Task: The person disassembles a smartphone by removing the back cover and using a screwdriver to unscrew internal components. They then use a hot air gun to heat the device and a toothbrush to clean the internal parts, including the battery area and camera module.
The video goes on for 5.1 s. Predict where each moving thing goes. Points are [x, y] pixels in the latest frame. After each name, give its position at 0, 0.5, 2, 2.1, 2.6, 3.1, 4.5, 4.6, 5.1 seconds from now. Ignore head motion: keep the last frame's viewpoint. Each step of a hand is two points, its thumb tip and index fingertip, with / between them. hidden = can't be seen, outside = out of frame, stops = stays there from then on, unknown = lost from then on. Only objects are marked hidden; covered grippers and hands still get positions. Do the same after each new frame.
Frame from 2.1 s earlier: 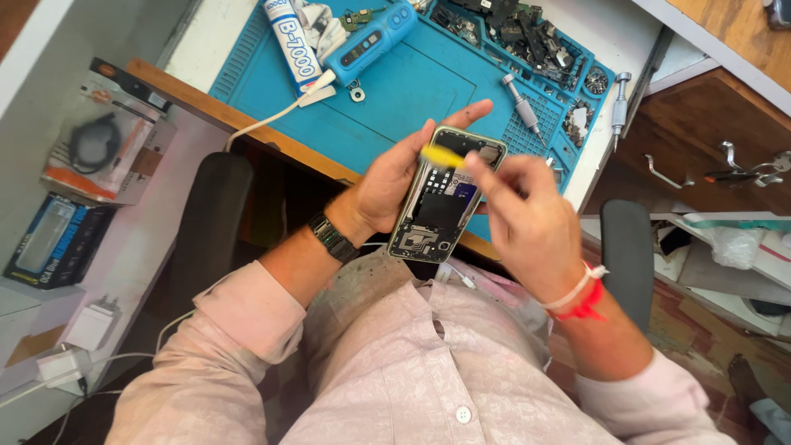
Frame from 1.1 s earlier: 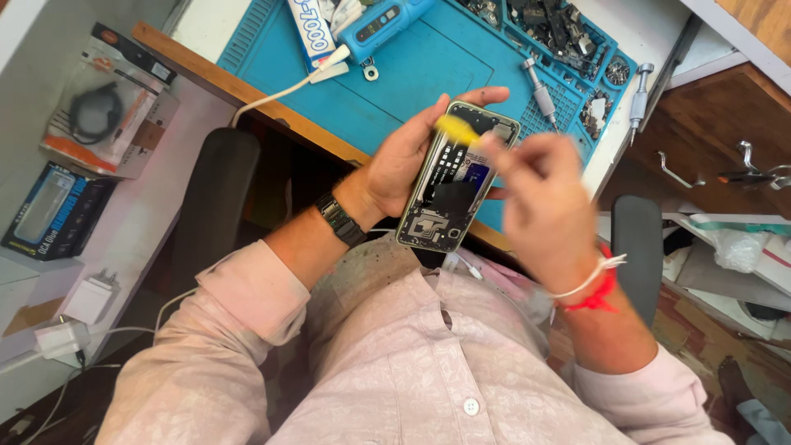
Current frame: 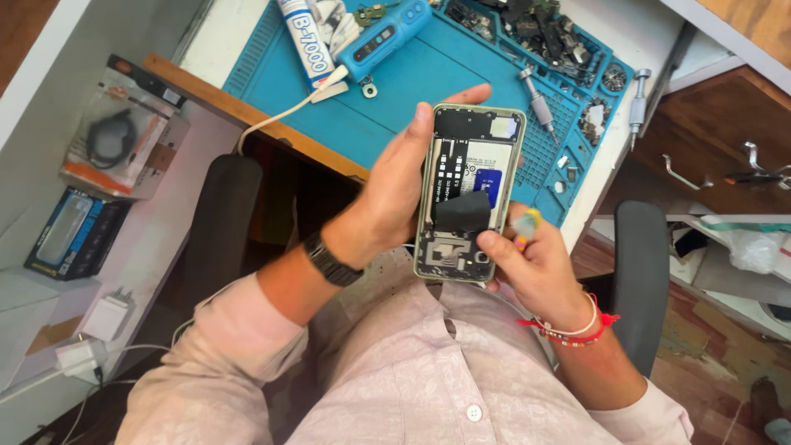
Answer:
opened smartphone: [468, 194] [483, 197] [495, 191] [500, 192] [501, 193] [550, 171] [407, 114] [398, 107] [419, 132]
yellow and pink toothbrush: [522, 237] [524, 254] [536, 271] [539, 274] [551, 264] [602, 234] [578, 129] [561, 112] [544, 99]
left hand: [423, 108]/[479, 101] [430, 151]/[447, 140] [452, 197]/[455, 123] [454, 200]/[458, 121] [460, 217]/[453, 123] [458, 235]/[475, 222] [366, 89]/[436, 83] [381, 97]/[425, 80] [421, 150]/[434, 100]
right hand: [488, 234]/[478, 225] [495, 244]/[515, 251] [509, 242]/[519, 227] [511, 242]/[522, 225] [517, 238]/[529, 219] [566, 217]/[562, 203] [555, 151]/[572, 114] [562, 132]/[573, 98] [495, 162]/[507, 154]

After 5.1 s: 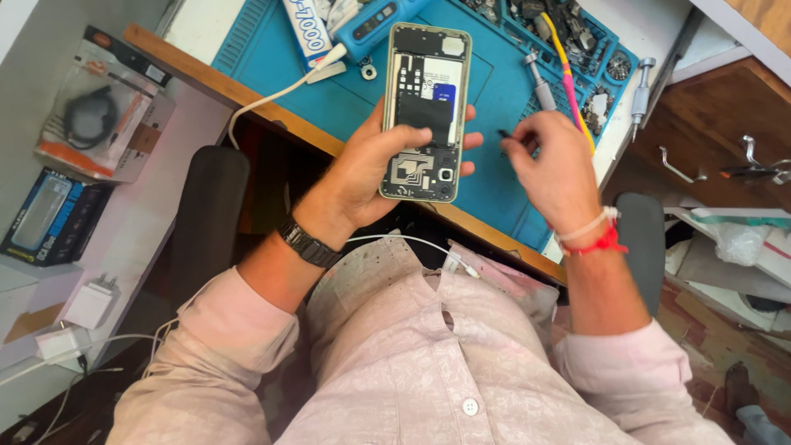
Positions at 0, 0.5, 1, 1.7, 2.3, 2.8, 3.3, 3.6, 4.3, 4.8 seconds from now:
left hand: [427, 132]/[442, 78] [413, 111]/[444, 98] [408, 105]/[441, 100] [405, 105]/[437, 101] [402, 104]/[435, 102] [403, 105]/[434, 101] [408, 106]/[436, 101] [413, 109]/[441, 106] [416, 113]/[442, 108] [425, 117]/[448, 107]
right hand: [503, 145]/[516, 137] [401, 182]/[396, 163] [399, 186]/[391, 171] [397, 182]/[392, 168] [397, 187]/[390, 174] [399, 196]/[390, 182] [397, 195]/[388, 182] [397, 198]/[390, 187] stops

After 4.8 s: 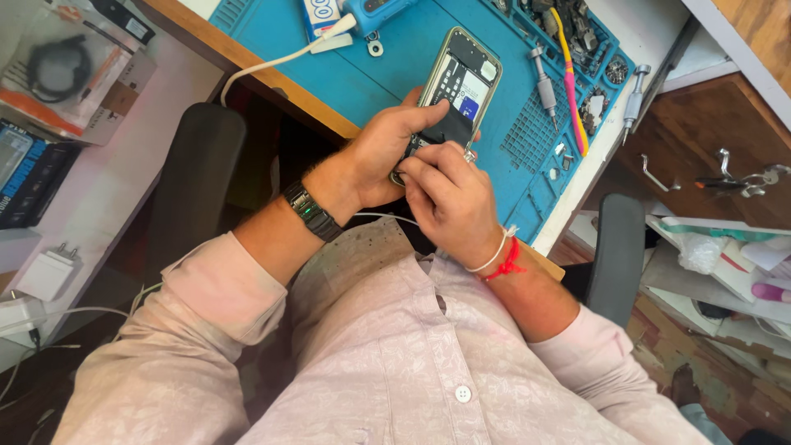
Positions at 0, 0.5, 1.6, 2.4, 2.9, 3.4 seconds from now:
opened smartphone: [450, 111] [455, 118] [454, 146] [462, 159] [488, 156] [477, 129]
left hand: [442, 102]/[463, 95] [446, 110]/[464, 102] [455, 132]/[479, 125] [431, 80]/[492, 152] [401, 51]/[499, 118] [408, 67]/[470, 85]
right hand: [412, 183]/[405, 169] [413, 193]/[400, 178] [450, 204]/[440, 196] [518, 306]/[531, 297] [568, 173]/[565, 170] [534, 145]/[526, 127]

